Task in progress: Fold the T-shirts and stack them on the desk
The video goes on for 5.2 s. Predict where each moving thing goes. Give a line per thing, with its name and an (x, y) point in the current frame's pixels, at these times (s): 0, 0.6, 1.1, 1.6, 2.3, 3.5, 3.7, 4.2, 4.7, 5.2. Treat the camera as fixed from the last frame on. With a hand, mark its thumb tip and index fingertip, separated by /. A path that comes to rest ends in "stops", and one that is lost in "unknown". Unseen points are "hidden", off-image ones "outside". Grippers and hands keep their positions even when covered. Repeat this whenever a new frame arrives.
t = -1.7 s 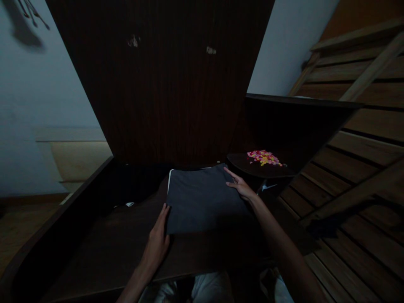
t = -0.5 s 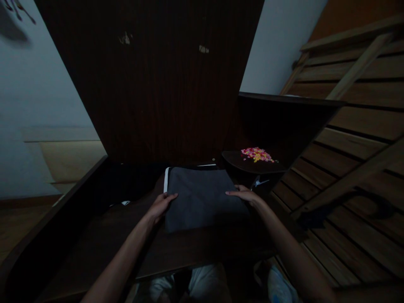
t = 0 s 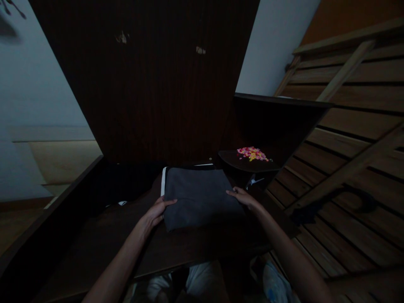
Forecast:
folded dark gray T-shirt: (201, 199) (199, 189) (193, 184) stops
black T-shirt with pink lettering: (123, 183) (123, 183) (123, 183) (123, 183) (123, 183) (123, 183) (127, 182) (142, 188) (142, 179) (160, 180)
left hand: (178, 201)/(176, 196) (174, 182)/(173, 176) (172, 186)/(165, 179) unknown
right hand: (225, 191)/(233, 194) (229, 180)/(224, 170) (217, 181)/(217, 171) (220, 187)/(220, 177) (197, 179)/(199, 172) (208, 190)/(212, 184) (200, 193)/(201, 188) (161, 207)/(160, 188) (162, 200)/(160, 190) (191, 167)/(190, 168)

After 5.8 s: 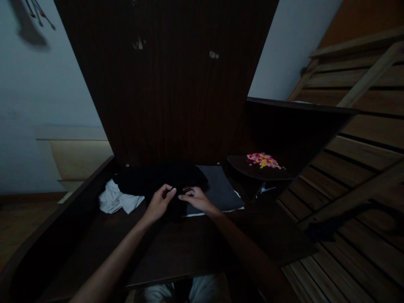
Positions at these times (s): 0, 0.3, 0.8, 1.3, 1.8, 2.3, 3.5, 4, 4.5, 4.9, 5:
black T-shirt with pink lettering: (167, 183) (167, 183) (168, 187) (164, 192) (164, 173) (176, 201) (174, 201) (172, 199) stops
left hand: (177, 189)/(174, 195) (173, 183)/(170, 190) (126, 167)/(127, 173) (157, 205)/(154, 193) (125, 158)/(122, 148) (145, 182)/(144, 180) unknown
right hand: (177, 197)/(180, 191) (176, 200)/(178, 191) (203, 175)/(201, 173) (196, 197)/(189, 189) (214, 165)/(207, 156) (219, 172)/(221, 171) (215, 213)/(219, 202) (234, 188)/(231, 188) (225, 212)/(217, 196) (214, 183)/(210, 181) (213, 183)/(209, 180)

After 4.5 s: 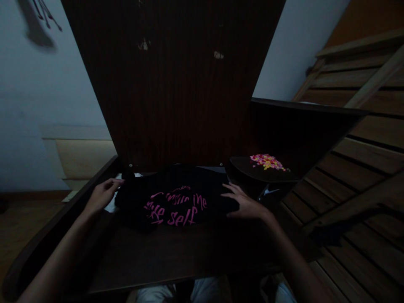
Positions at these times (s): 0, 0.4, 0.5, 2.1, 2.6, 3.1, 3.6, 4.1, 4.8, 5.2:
black T-shirt with pink lettering: (175, 199) (174, 199) (174, 199) (173, 197) (158, 189) (169, 198) (161, 193) (170, 215) (170, 220) (173, 230)
left hand: (122, 180)/(121, 184) (135, 184)/(137, 178) (135, 185)/(137, 179) (135, 204)/(132, 202) (96, 190)/(92, 178) (142, 236)/(138, 207) (120, 195)/(118, 189) (126, 210)/(126, 202) (117, 213)/(119, 201) (119, 208)/(119, 202)
right hand: (228, 214)/(220, 197) (217, 184)/(212, 182) (216, 184)/(212, 181) unknown

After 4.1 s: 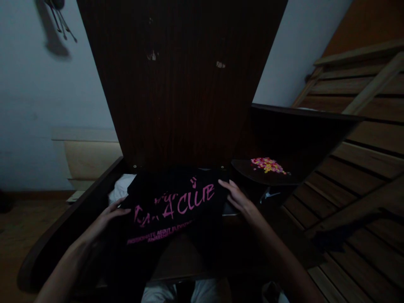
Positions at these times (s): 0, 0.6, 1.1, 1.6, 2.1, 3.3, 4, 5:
black T-shirt with pink lettering: (174, 215) (173, 220) (175, 230) (176, 235) (179, 237) (179, 235) stops
left hand: (131, 209)/(131, 201) (122, 212)/(124, 201) (123, 207)/(123, 202) (136, 201)/(128, 193) (134, 208)/(136, 190) (145, 181)/(148, 177) (137, 174)/(135, 173) (141, 172)/(138, 171)
right hand: (217, 184)/(216, 181) (237, 213)/(229, 202) (244, 230)/(230, 203) (227, 223)/(226, 214) (234, 232)/(233, 218) (232, 210)/(218, 201) (230, 193)/(230, 188) (230, 172)/(234, 173)

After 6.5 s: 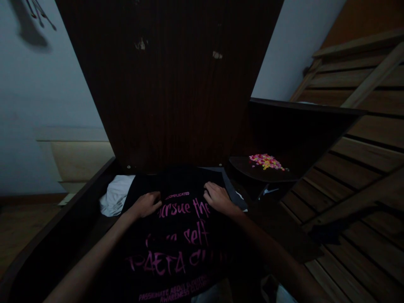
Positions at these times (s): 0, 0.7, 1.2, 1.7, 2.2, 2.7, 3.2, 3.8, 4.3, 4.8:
black T-shirt with pink lettering: (178, 236) (178, 236) (177, 235) (176, 230) (176, 230) (182, 235) (183, 235) (189, 240) (172, 242) (180, 239)
left hand: (161, 201)/(159, 205) (138, 176)/(135, 175) (135, 172)/(135, 175) (121, 160)/(121, 165) (139, 162)/(136, 167) (180, 166)/(180, 167) (180, 164)/(180, 163) (187, 188)/(185, 186) (205, 212)/(198, 204) (175, 215)/(176, 207)
right hand: (206, 192)/(204, 193) (220, 177)/(221, 176) (218, 172)/(223, 176) (223, 158)/(227, 163) (213, 161)/(218, 165) (183, 167)/(185, 170) (181, 168)/(182, 170) (185, 162)/(189, 163) (186, 161)/(189, 162) (188, 159)/(191, 161)

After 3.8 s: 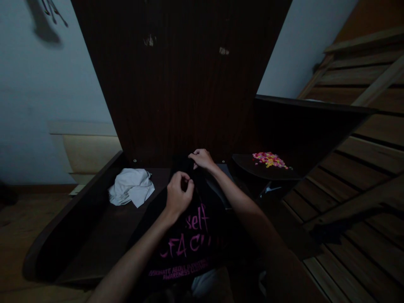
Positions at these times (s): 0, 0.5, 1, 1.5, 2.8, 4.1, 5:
black T-shirt with pink lettering: (191, 229) (175, 231) (183, 228) (180, 226) (164, 197) (179, 199) (182, 190)
left hand: (191, 181)/(189, 179) (206, 205)/(200, 197) (178, 206)/(179, 198) (162, 199)/(163, 194) (132, 177)/(139, 177) (165, 188)/(164, 176) (165, 165)/(165, 165)
right hand: (189, 157)/(192, 158) (189, 156)/(193, 157) (192, 154)/(195, 156) (195, 149)/(201, 153) (204, 140)/(207, 140) (216, 175)/(223, 179) (233, 173)/(233, 167)

